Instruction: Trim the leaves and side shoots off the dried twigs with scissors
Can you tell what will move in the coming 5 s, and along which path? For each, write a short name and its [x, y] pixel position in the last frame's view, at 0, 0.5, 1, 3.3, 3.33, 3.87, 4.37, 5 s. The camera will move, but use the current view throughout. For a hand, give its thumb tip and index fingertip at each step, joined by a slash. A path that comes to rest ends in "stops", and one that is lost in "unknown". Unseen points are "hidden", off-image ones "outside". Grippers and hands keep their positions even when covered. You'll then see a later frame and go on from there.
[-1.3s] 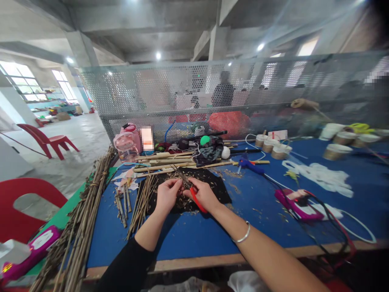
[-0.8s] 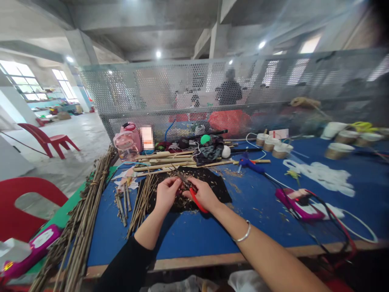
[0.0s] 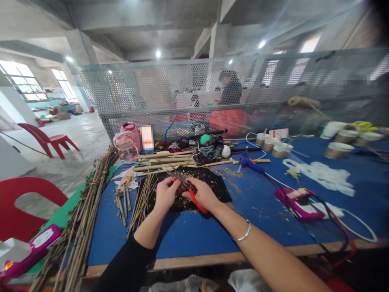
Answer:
red and yellow handled scissors: [190, 190] [190, 190] [190, 189] [194, 183] [193, 183] [194, 181] [197, 177] [201, 176]
right hand: [183, 195]/[184, 181] [183, 192]/[183, 185] [184, 194]/[184, 184] [189, 187]/[190, 178] [190, 187]/[190, 178] [189, 186]/[190, 177] [186, 186]/[188, 176] [192, 182]/[194, 172]

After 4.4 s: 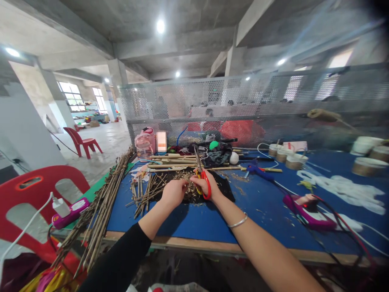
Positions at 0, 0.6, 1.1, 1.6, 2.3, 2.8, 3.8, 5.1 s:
red and yellow handled scissors: [202, 173] [205, 172] [212, 171] [208, 173] [203, 176] [200, 180] stops
thin dried twig: hidden [173, 198] [164, 195] [189, 204] [189, 206] [173, 195] [179, 182] hidden
left hand: [186, 188]/[189, 186] [174, 189]/[176, 190] [163, 183]/[169, 183] [198, 183]/[196, 188] [192, 179]/[190, 183] [186, 172]/[184, 179] [187, 174]/[188, 178] [159, 172]/[158, 172]
right hand: [191, 179]/[194, 171] [196, 175]/[199, 169] [203, 172]/[206, 167] unknown

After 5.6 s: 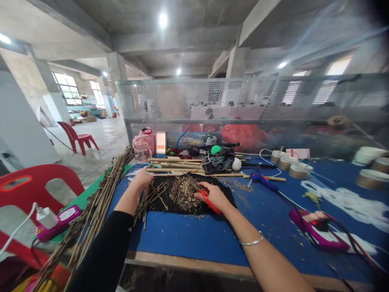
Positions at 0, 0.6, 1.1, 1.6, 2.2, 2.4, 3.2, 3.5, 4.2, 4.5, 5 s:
red and yellow handled scissors: [201, 191] [201, 194] [201, 192] [206, 175] [200, 181] [203, 180] [205, 179] [204, 179] [195, 187] stops
thin dried twig: hidden [163, 200] [160, 193] [185, 206] [187, 191] [189, 194] [189, 189] [185, 201] [186, 194] [187, 192] [186, 189]
right hand: [195, 196]/[197, 188] [195, 198]/[197, 190] [195, 196]/[197, 190] [197, 174]/[200, 171] [190, 184]/[192, 177] [193, 181]/[196, 174] [195, 180]/[198, 174] [194, 181]/[197, 174] [187, 194]/[191, 178] [187, 195]/[191, 177] [188, 192]/[191, 182]

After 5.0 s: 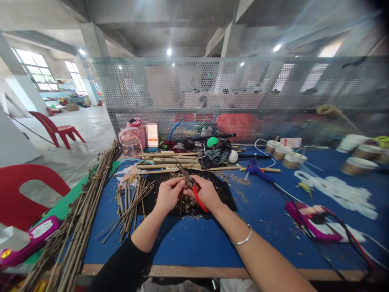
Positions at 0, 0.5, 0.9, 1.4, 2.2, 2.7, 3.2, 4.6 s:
red and yellow handled scissors: [193, 186] [191, 187] [191, 187] [191, 188] [202, 178] [204, 177] [194, 184] [193, 187]
left hand: [186, 182]/[187, 179] [185, 181]/[187, 181] [183, 179]/[185, 178] [184, 181]/[185, 181] [194, 189]/[190, 180] [191, 186]/[190, 191] [186, 181]/[187, 183] [184, 180]/[186, 182]
right hand: [184, 192]/[187, 181] [182, 194]/[186, 178] [184, 193]/[186, 179] [183, 195]/[185, 179] [192, 183]/[193, 174] [192, 181]/[196, 172] [185, 193]/[189, 177] [184, 191]/[187, 183]

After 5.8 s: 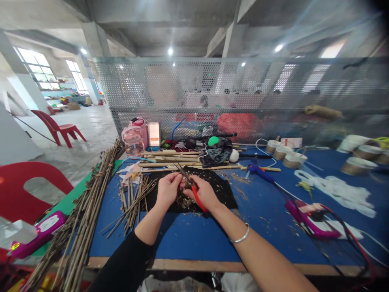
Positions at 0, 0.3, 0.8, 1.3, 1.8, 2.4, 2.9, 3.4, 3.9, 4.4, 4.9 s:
red and yellow handled scissors: [192, 184] [192, 185] [192, 186] [204, 175] [201, 177] [192, 184] [193, 184] [191, 183] [192, 185] [192, 185] [197, 179]
thin dried twig: [180, 178] [181, 178] [180, 178] [191, 184] [185, 182] [184, 180] [186, 180] [183, 178] stops
left hand: [183, 175]/[185, 176] [184, 177]/[186, 180] [182, 178]/[184, 179] [192, 188]/[194, 181] [187, 179]/[188, 182] [184, 177]/[186, 176] [188, 179]/[190, 177] [185, 177]/[187, 177] [185, 177]/[185, 176] [186, 178]/[186, 180] [186, 181]/[185, 174]
right hand: [184, 192]/[186, 180] [185, 192]/[186, 180] [190, 189]/[189, 182] [194, 180]/[196, 172] [191, 181]/[195, 172] [183, 191]/[189, 175] [183, 188]/[185, 179] [182, 192]/[185, 177] [184, 189]/[185, 181] [184, 192]/[185, 181] [189, 182]/[190, 178]

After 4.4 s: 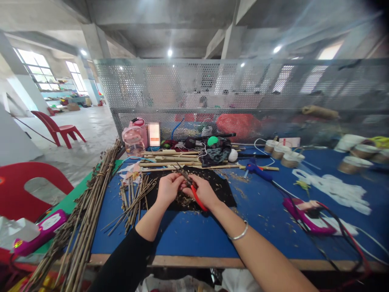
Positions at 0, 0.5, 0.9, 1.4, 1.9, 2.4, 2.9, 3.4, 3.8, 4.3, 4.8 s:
red and yellow handled scissors: [191, 184] [197, 178] [198, 177] [203, 175] [191, 182] stops
thin dried twig: [182, 177] [182, 176] [189, 181] [190, 184] [181, 178] [181, 176] [179, 174] [179, 176] [178, 175] [181, 178] [181, 178]
left hand: [186, 176]/[186, 178] [186, 180]/[185, 173] [191, 187]/[191, 174] [192, 185]/[195, 191] [183, 175]/[183, 176] [184, 176]/[186, 177] [181, 174]/[183, 175] [182, 176]/[184, 179] [180, 174]/[181, 174] [186, 178]/[185, 178] [185, 177]/[185, 176]
right hand: [184, 190]/[185, 180] [189, 181]/[190, 177] [191, 182]/[191, 175] [194, 178]/[195, 171] [183, 190]/[186, 176] [182, 192]/[185, 177] [183, 190]/[184, 181] [183, 191]/[185, 184] [185, 190]/[188, 178] [183, 194]/[186, 178] [184, 190]/[185, 181]

